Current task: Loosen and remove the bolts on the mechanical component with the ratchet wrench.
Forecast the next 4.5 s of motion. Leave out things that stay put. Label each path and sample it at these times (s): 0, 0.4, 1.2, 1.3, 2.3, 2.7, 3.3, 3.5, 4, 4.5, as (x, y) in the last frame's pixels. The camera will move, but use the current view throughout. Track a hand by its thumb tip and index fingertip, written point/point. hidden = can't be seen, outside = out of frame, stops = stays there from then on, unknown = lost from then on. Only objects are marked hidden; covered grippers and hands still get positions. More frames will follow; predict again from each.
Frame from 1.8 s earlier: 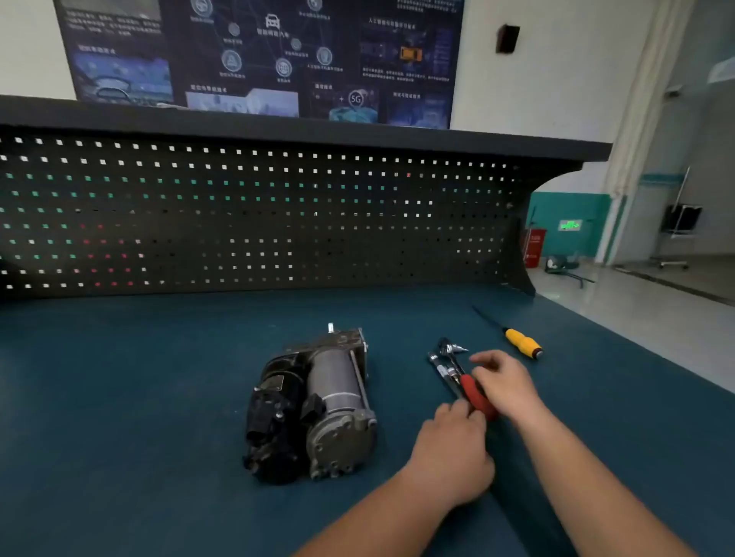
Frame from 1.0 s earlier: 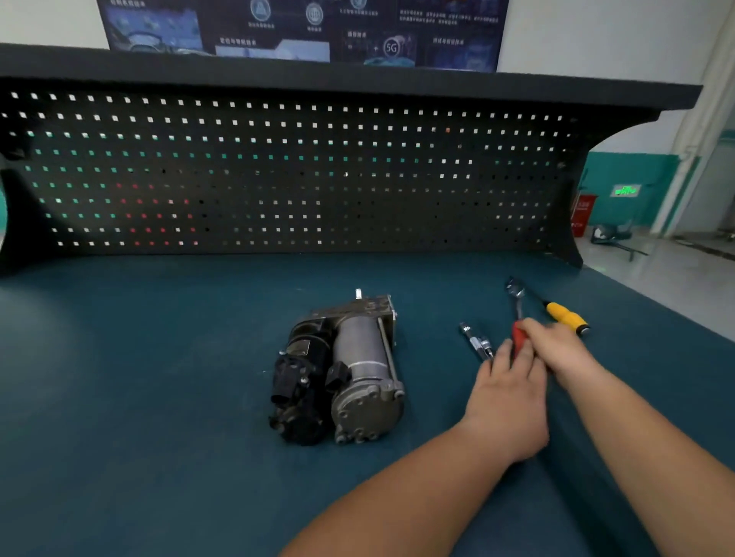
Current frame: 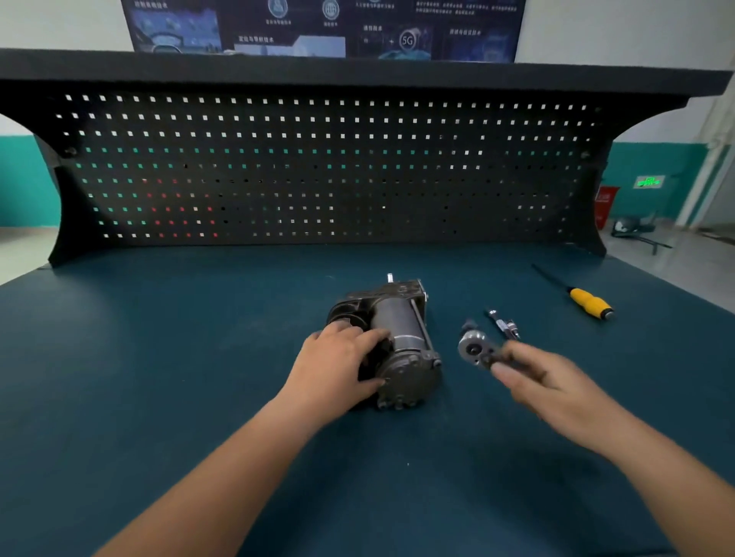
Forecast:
red-handled ratchet wrench: (523, 370) (542, 433) (521, 420) (519, 419) (500, 413) (503, 417) (496, 414) (497, 415) (501, 410) (531, 376)
left hand: (387, 373)/(389, 318) (360, 365)/(359, 312) (413, 391)/(429, 350) (414, 387)/(428, 335) (416, 390)/(424, 346) (424, 384)/(435, 361) (414, 372)/(410, 335) (420, 377)/(415, 341) (434, 391)/(444, 378) (440, 387)/(445, 377)
right hand: (497, 373)/(501, 386) (489, 444)/(510, 439) (467, 433)/(511, 429) (472, 435)/(508, 429) (452, 420)/(495, 423) (442, 426)/(492, 425) (450, 421)/(495, 427) (459, 424)/(495, 425) (459, 438)/(499, 420) (520, 389)/(552, 377)

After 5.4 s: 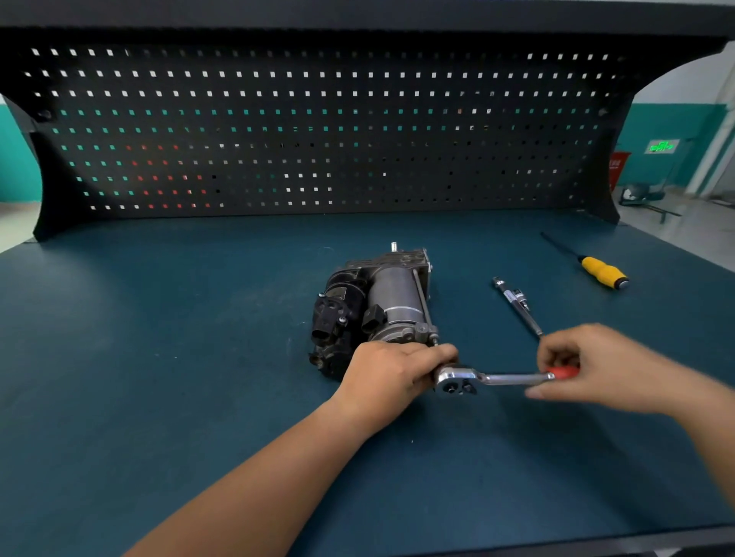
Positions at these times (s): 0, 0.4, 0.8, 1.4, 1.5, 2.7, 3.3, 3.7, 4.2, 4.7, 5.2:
red-handled ratchet wrench: (540, 378) (534, 400) (546, 384) (514, 292) (470, 291) (553, 334) (570, 346) (586, 345) (563, 343) (557, 383) (542, 394)
left hand: (441, 360)/(455, 355) (435, 361)/(450, 353) (437, 357)/(451, 354) (434, 360)/(449, 349) (433, 361)/(446, 357) (439, 382)/(452, 355) (453, 374)/(460, 352) (460, 375)/(469, 363) (435, 373)/(453, 355) (433, 366)/(454, 348) (432, 365)/(454, 346)
right hand: (522, 399)/(553, 385) (511, 421)/(539, 412) (555, 416)/(558, 388) (568, 168)/(539, 204) (471, 169)/(434, 199) (475, 412)/(480, 346) (470, 378)/(485, 361) (675, 315)/(588, 323) (602, 289)/(562, 343) (617, 339)/(565, 375) (595, 358)/(555, 387)

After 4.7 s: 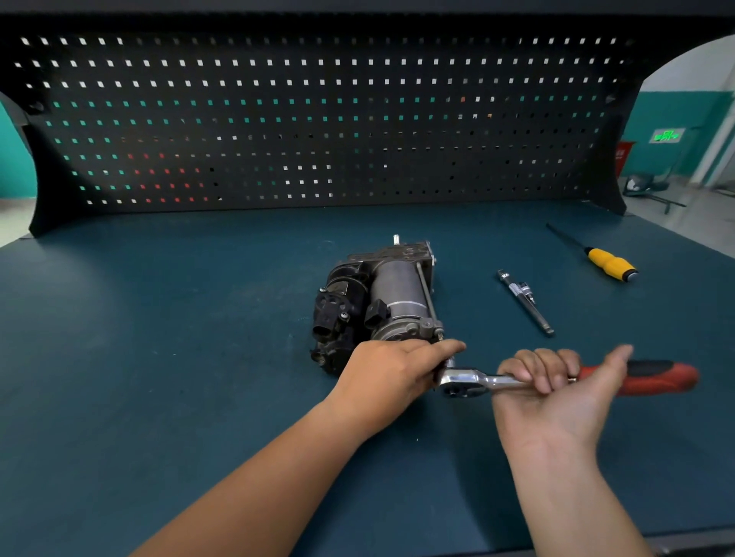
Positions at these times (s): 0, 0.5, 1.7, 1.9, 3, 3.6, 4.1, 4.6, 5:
red-handled ratchet wrench: (568, 380) (551, 391) (397, 300) (435, 297) (320, 288) (556, 360) (432, 272) (509, 283) (559, 349)
left hand: (438, 363)/(460, 344) (438, 362)/(460, 341) (422, 373)/(415, 363) (434, 366)/(451, 361) (411, 357)/(413, 358) (445, 363)/(463, 341) (437, 364)/(446, 367) (434, 376)/(453, 369) (444, 366)/(465, 350)
right hand: (632, 334)/(577, 372) (607, 353)/(566, 384) (338, 298)/(378, 318) (377, 245)/(364, 223) (245, 299)/(282, 311) (639, 314)/(623, 332) (372, 173)/(385, 191) (492, 189)/(497, 210) (640, 297)/(626, 317)

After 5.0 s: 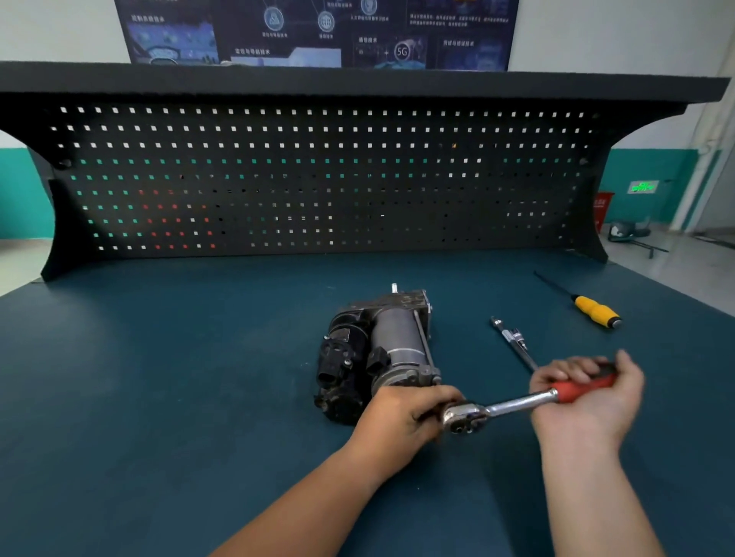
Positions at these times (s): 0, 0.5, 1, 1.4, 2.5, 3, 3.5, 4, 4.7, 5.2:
red-handled ratchet wrench: (549, 396) (490, 327) (422, 332) (550, 386) (474, 340) (546, 436) (452, 338) (494, 335) (547, 371) (421, 336)
left hand: (442, 413)/(461, 397) (437, 413)/(461, 398) (433, 413)/(443, 418) (440, 409)/(456, 399) (439, 415)/(454, 405) (431, 413)/(457, 398) (430, 419)/(446, 417) (440, 415)/(458, 399) (439, 417)/(468, 391) (430, 413)/(432, 422)
right hand: (617, 347)/(605, 366) (472, 236)/(491, 254) (357, 270)/(367, 268) (607, 333)/(604, 352) (449, 265)/(455, 265) (603, 402)/(603, 424) (407, 271)/(429, 276) (473, 253)/(491, 264) (575, 299)/(588, 324) (352, 272)/(385, 299)

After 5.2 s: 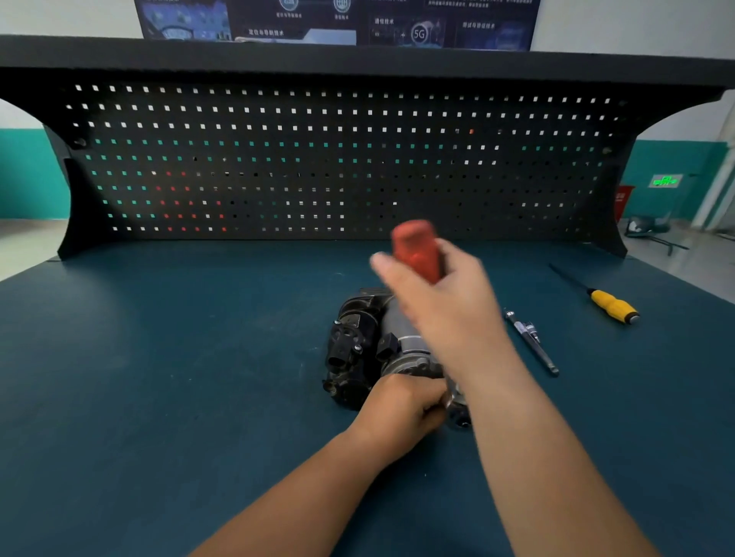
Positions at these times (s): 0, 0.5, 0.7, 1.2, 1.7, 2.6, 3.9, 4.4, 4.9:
red-handled ratchet wrench: (436, 322) (560, 401) (559, 406) (514, 322) (487, 322) (421, 313) (488, 324) (470, 323) (565, 396)
left hand: (439, 401)/(441, 410) (448, 401)/(471, 389) (443, 402)/(469, 391) (451, 386)/(442, 412) (463, 383)/(478, 401) (454, 395)/(463, 397) (464, 392)/(479, 399) (460, 393)/(473, 400) (459, 383)/(475, 395)
right hand: (367, 255)/(400, 283) (612, 355)/(615, 377) (619, 364)/(616, 384) (510, 229)/(525, 249) (447, 244)/(474, 255) (357, 256)/(375, 270) (467, 237)/(479, 247) (422, 249)/(437, 256) (627, 344)/(624, 369)

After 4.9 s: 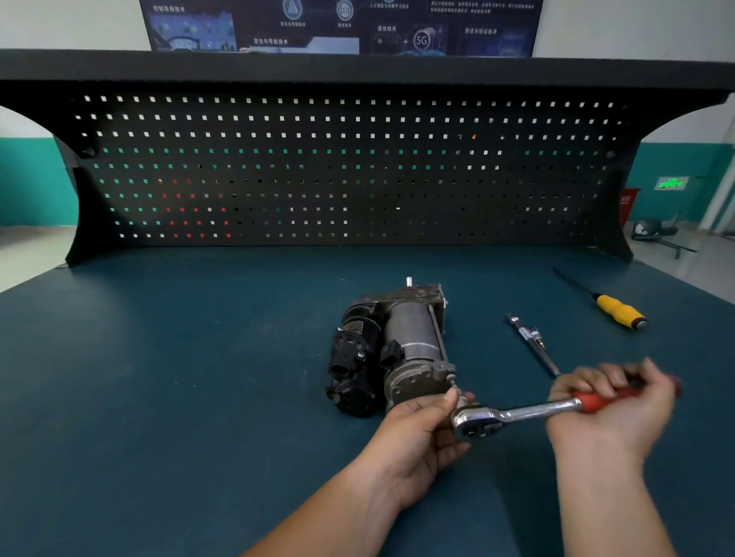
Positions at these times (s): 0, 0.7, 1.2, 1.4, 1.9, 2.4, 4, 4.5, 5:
red-handled ratchet wrench: (571, 404) (440, 326) (533, 341) (572, 379) (563, 360) (442, 331) (450, 330) (572, 410) (483, 337)
left hand: (463, 391)/(479, 403) (462, 401)/(475, 414) (460, 393)/(480, 407) (462, 390)/(479, 404) (462, 393)/(481, 406) (460, 415)/(472, 416) (460, 411)/(476, 407) (464, 397)/(481, 413) (463, 403)/(478, 417)
right hand: (633, 351)/(631, 377) (367, 264)/(394, 283) (550, 242)/(561, 267) (638, 311)/(630, 337) (611, 278)/(608, 302) (392, 263)/(420, 293) (400, 259)/(420, 283) (637, 362)/(631, 384) (442, 253)/(452, 257)

